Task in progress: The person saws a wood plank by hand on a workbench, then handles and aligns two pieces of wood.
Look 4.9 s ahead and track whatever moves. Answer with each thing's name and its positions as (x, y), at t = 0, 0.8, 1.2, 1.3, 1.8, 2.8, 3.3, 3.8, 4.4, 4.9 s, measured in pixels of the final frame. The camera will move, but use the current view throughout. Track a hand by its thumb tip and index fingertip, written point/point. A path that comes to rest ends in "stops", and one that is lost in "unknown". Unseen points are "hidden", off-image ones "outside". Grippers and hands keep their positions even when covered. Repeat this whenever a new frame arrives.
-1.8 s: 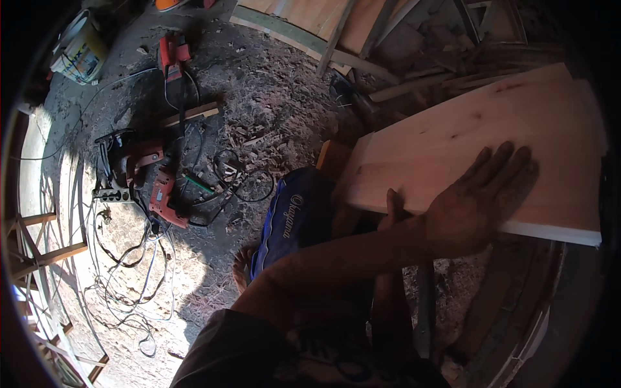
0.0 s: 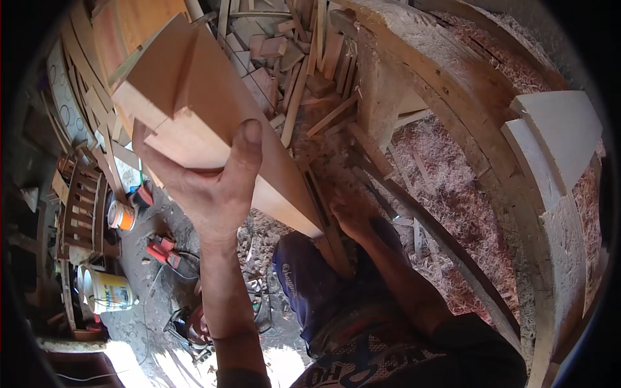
wide knotty wooden plank with tenon: (218, 126) (231, 91) (213, 93) (257, 65) (215, 127) (275, 115) (314, 101) (389, 90) (288, 99) (253, 99)
left hand: (259, 121)/(160, 95) (274, 145)/(175, 114) (281, 152)/(175, 117) (295, 154)/(198, 86) (299, 119)/(214, 58) (266, 171)/(278, 160) (297, 177)/(312, 174) (294, 161)/(305, 158) (288, 168)/(301, 165) (301, 241)/(322, 234)
right hand: (329, 209)/(336, 187) (332, 226)/(334, 217) (331, 226)/(335, 218) (337, 224)/(340, 216) (343, 203)/(344, 201) (228, 41)/outside (240, 33)/outside unknown

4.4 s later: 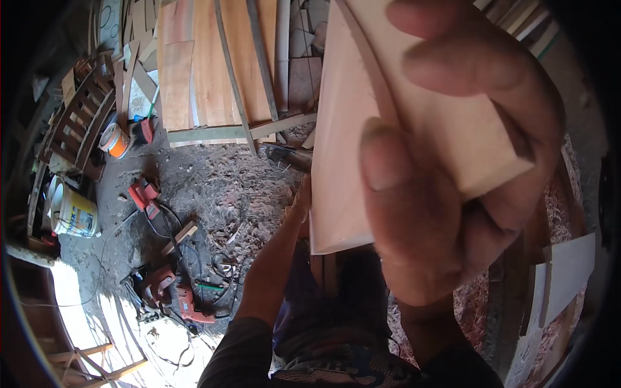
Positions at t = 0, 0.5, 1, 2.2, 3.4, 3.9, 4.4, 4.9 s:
wide knotty wooden plank with tenon: (359, 121) (351, 121) (347, 124) (337, 121) (210, 189) (228, 171) (284, 120) (398, 128)
left hand: (309, 173)/(321, 175) (296, 251)/(318, 252) (305, 252)/(332, 250) (155, 221)/(160, 193) (223, 266)/(194, 235) (271, 247)/(240, 219) (329, 160)/(316, 144) (401, 176)/(369, 106)
right hand: (389, 217)/(499, 71) (307, 209)/(375, 144) (313, 223)/(379, 146) (440, 156)/(469, 115) (327, 224)/(308, 220) (333, 227)/(316, 225) (331, 223)/(311, 225) (405, 184)/(398, 182)

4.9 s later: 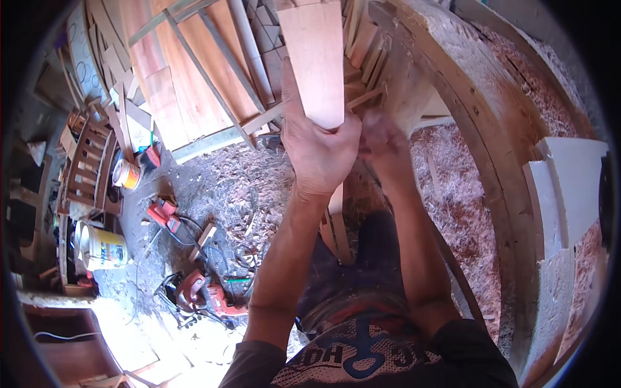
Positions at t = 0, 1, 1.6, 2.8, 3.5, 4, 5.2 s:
wide knotty wooden plank with tenon: (316, 73) (267, 55) (344, 188) (248, 86) (315, 25) outside (345, 75)
left hand: (341, 114)/(282, 65) (343, 151)/(301, 113) (334, 149)/(302, 124) (324, 233)/(320, 226) (350, 236)/(332, 230) (351, 235)/(337, 228) (341, 232)/(321, 221)
right hand: (364, 126)/(359, 127) (225, 54)/(211, 28) (230, 44)/(200, 43) (294, 20)/outside (184, 66)/(197, 63) (197, 47)/(217, 49) outside

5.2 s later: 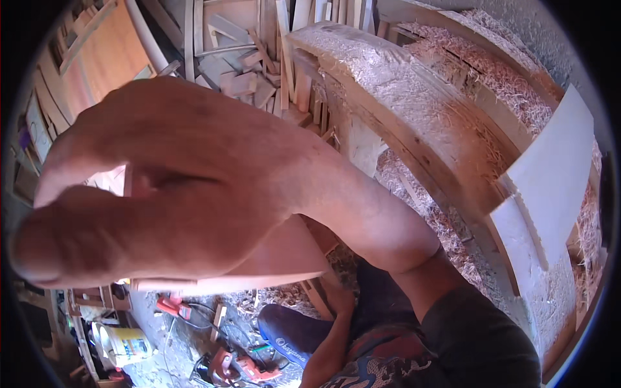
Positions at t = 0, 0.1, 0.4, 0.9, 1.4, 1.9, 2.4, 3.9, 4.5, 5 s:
wide knotty wooden plank with tenon: (267, 257) (266, 241) (205, 100) (191, 104) (200, 231) (212, 228) hidden (218, 156) (224, 157) (264, 176)
left hand: (341, 280)/(319, 276) (344, 280)/(322, 276) (346, 286)/(322, 281) (349, 288)/(327, 279) (341, 281)/(308, 285) (347, 280)/(316, 279) (355, 289)/(316, 280) (230, 199)/(193, 173) (234, 201)/(197, 180) (233, 192)/(214, 186)
right hand: (84, 272)/(84, 229) (82, 247)/(91, 208) (124, 223)/(132, 186) (121, 238)/(145, 199) (143, 158)/(176, 163) (154, 190)/(188, 189) unknown

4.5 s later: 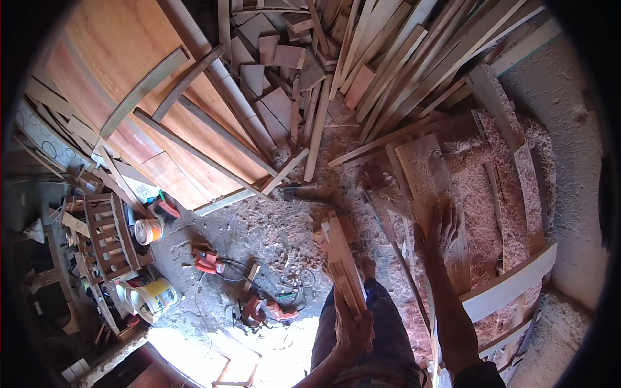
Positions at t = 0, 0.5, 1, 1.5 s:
wide knotty wooden plank with tenon: (343, 267) (365, 279) (361, 279) (344, 262)
left hand: (366, 312)/(334, 287) (358, 299)/(331, 273) (353, 287)/(324, 259) (331, 247)/(318, 233)
right hand: (419, 223)/(440, 203) (402, 221)/(429, 197) (470, 272)/(489, 268) (493, 302)/(484, 295)

